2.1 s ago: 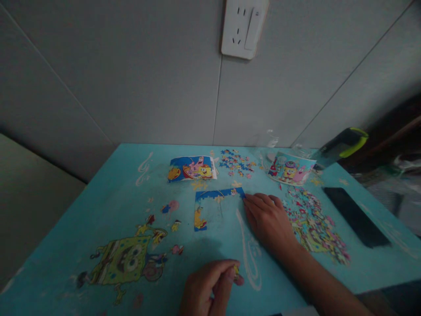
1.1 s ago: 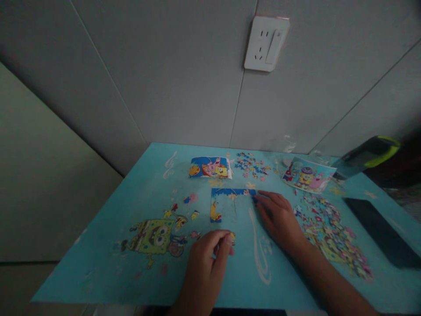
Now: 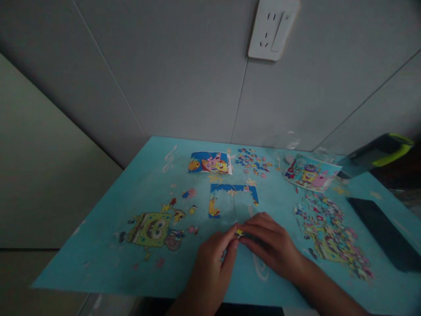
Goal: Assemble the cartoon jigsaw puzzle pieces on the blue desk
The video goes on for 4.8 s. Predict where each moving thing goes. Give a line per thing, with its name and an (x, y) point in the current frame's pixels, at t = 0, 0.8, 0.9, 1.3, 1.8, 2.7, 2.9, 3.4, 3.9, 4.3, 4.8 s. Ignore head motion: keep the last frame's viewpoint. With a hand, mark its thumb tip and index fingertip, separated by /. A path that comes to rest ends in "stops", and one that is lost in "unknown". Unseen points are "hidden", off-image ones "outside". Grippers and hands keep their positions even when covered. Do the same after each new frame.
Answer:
yellow puzzle piece with dark markings: (239, 233) (239, 230) (239, 230) (237, 225) (208, 235) stops
small yellow puzzle piece: (193, 210) (193, 210) (193, 210) (193, 210) (193, 210) (211, 224) (210, 228) (212, 225) (258, 210) stops
left hand: (234, 242)/(241, 227) (232, 241)/(240, 228) (232, 241)/(239, 229) (231, 244)/(236, 231) (175, 231)/(181, 221) (172, 226)/(181, 211) (174, 223)/(183, 213) (212, 227)/(211, 229) (250, 238)/(256, 227) (255, 232)/(261, 218) (257, 232)/(261, 218)
right hand: (246, 243)/(236, 228) (241, 241)/(240, 228) (241, 242)/(239, 229) (241, 238)/(236, 225) (205, 224)/(198, 221) (218, 225)/(214, 224) (215, 230)/(211, 229) (222, 230)/(214, 225) (265, 212)/(262, 214) stops

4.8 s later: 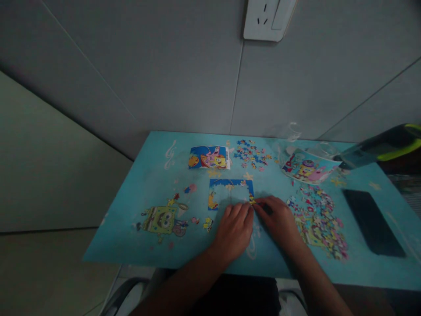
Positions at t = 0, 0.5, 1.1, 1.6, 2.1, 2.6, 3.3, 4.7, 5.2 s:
small yellow puzzle piece: (252, 201) hidden hidden hidden hidden (210, 228) (210, 221) (251, 201) (248, 201)
left hand: (250, 221)/(255, 209) (238, 230)/(242, 217) (181, 217)/(185, 212) (191, 209)/(195, 204) (201, 226)/(205, 218) (208, 231)/(210, 228) (172, 206)/(175, 199) (246, 209)/(248, 205) (248, 206)/(249, 198)
right hand: (257, 206)/(255, 204) (242, 223)/(240, 222) (211, 230)/(212, 227) (217, 233)/(215, 228) (216, 225)/(213, 220) (217, 225)/(214, 224) (217, 226)/(214, 224) (256, 200)/(255, 198) (254, 201)/(250, 197)

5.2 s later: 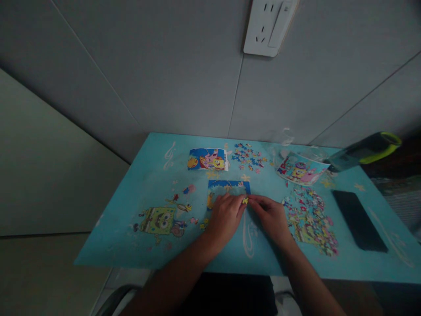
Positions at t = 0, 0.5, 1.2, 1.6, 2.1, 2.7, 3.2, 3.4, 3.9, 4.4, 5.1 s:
small yellow puzzle piece: (245, 201) (244, 203) (245, 206) (238, 213) (228, 212) (227, 212) (227, 215) (228, 216) (227, 216) (223, 226) (224, 226)
left hand: (246, 206)/(246, 199) (248, 210)/(241, 206) (250, 215)/(244, 209) (231, 252)/(233, 247) (172, 220)/(174, 215) (172, 225)/(175, 219) (177, 224)/(180, 218) (182, 224)/(184, 218) (185, 233)/(188, 225) (195, 227)/(197, 218) (209, 246)/(211, 237)
right hand: (251, 201)/(248, 197) (253, 203)/(250, 199) (250, 207)/(248, 202) (243, 213)/(239, 208) (232, 211)/(229, 209) (233, 213)/(230, 211) (233, 216)/(230, 214) (233, 216)/(229, 214) (232, 217)/(229, 215) (229, 227)/(225, 225) (228, 226)/(224, 225)

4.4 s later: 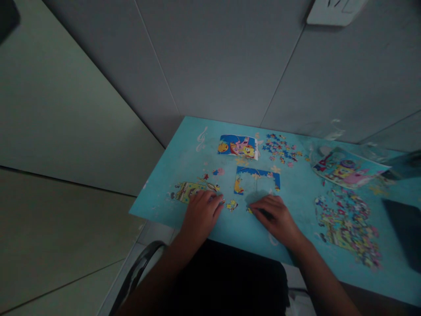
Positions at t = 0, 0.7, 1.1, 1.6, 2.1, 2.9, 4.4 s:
blue puzzle piece: (215, 172) (215, 172) (215, 172) (215, 172) (215, 172) (217, 172) (243, 192)
left hand: (221, 206)/(224, 198) (233, 224)/(236, 218) (245, 239)/(247, 236) (236, 225)/(238, 221) (214, 178)/(216, 170) (217, 175)/(219, 171) (239, 201)/(245, 194)
right hand: (254, 212)/(250, 210) (254, 211)/(249, 209) (254, 211)/(250, 209) (254, 210)/(250, 209) (254, 211)/(249, 209) (253, 211)/(248, 209) (249, 190)/(246, 189)

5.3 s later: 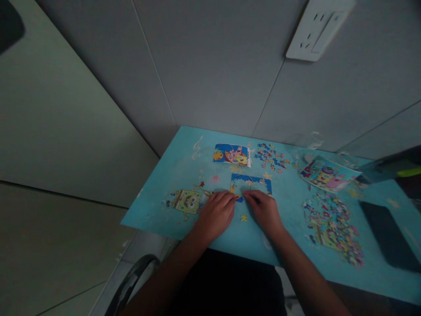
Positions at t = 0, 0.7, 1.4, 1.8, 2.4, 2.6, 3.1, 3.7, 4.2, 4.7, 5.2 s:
yellow puzzle piece with dark markings: (228, 211) (228, 211) (228, 211) (228, 211) (228, 211) (228, 211) (226, 212) (229, 215) (269, 195) (270, 196) (268, 203)
left hand: (234, 207)/(240, 200) (201, 198)/(206, 191) (207, 212)/(208, 207) (207, 212)/(208, 208) (208, 211)/(208, 206) (208, 211)/(208, 206) (210, 211)/(211, 204) (226, 221)/(226, 217) (226, 219)/(226, 221) (236, 213)/(240, 214) (258, 198)/(263, 198)
right hand: (247, 196)/(242, 195) (255, 197)/(248, 193) (254, 197)/(248, 194) (253, 198)/(247, 195) (250, 199)/(245, 197) (246, 204)/(239, 200) (230, 219)/(226, 214) (235, 216)/(231, 214) (272, 199)/(270, 197) (272, 202)/(272, 196) (271, 209)/(267, 204)

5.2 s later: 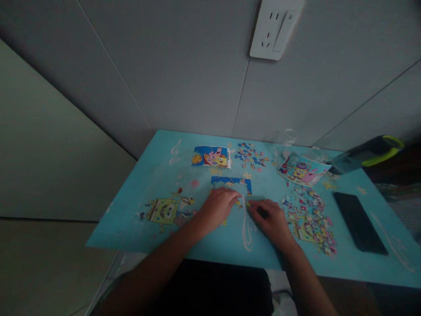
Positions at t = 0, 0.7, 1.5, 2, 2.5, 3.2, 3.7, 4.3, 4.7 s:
yellow puzzle piece with dark markings: (248, 204) (249, 198) (249, 197) (250, 197) (250, 196) (249, 196) (248, 197) (236, 217) (238, 216)
yellow and blue puzzle piece: (239, 205) (246, 213) (246, 213) (246, 213) (246, 213) (246, 213) (246, 213) hidden hidden
left hand: (238, 200)/(243, 199) (239, 192)/(245, 189) (238, 198)/(241, 196) (242, 204)/(248, 201) (243, 205)/(248, 201) (235, 195)/(240, 191) (201, 195)/(207, 190) (176, 216)/(180, 208) (176, 217)/(180, 210)
right hand: (251, 209)/(248, 205) (252, 205)/(251, 201) (254, 205)/(252, 197) (255, 203)/(252, 195) (255, 202)/(253, 198) (254, 202)/(252, 197) (254, 202)/(253, 200) (243, 221)/(242, 223) (243, 221)/(244, 221)

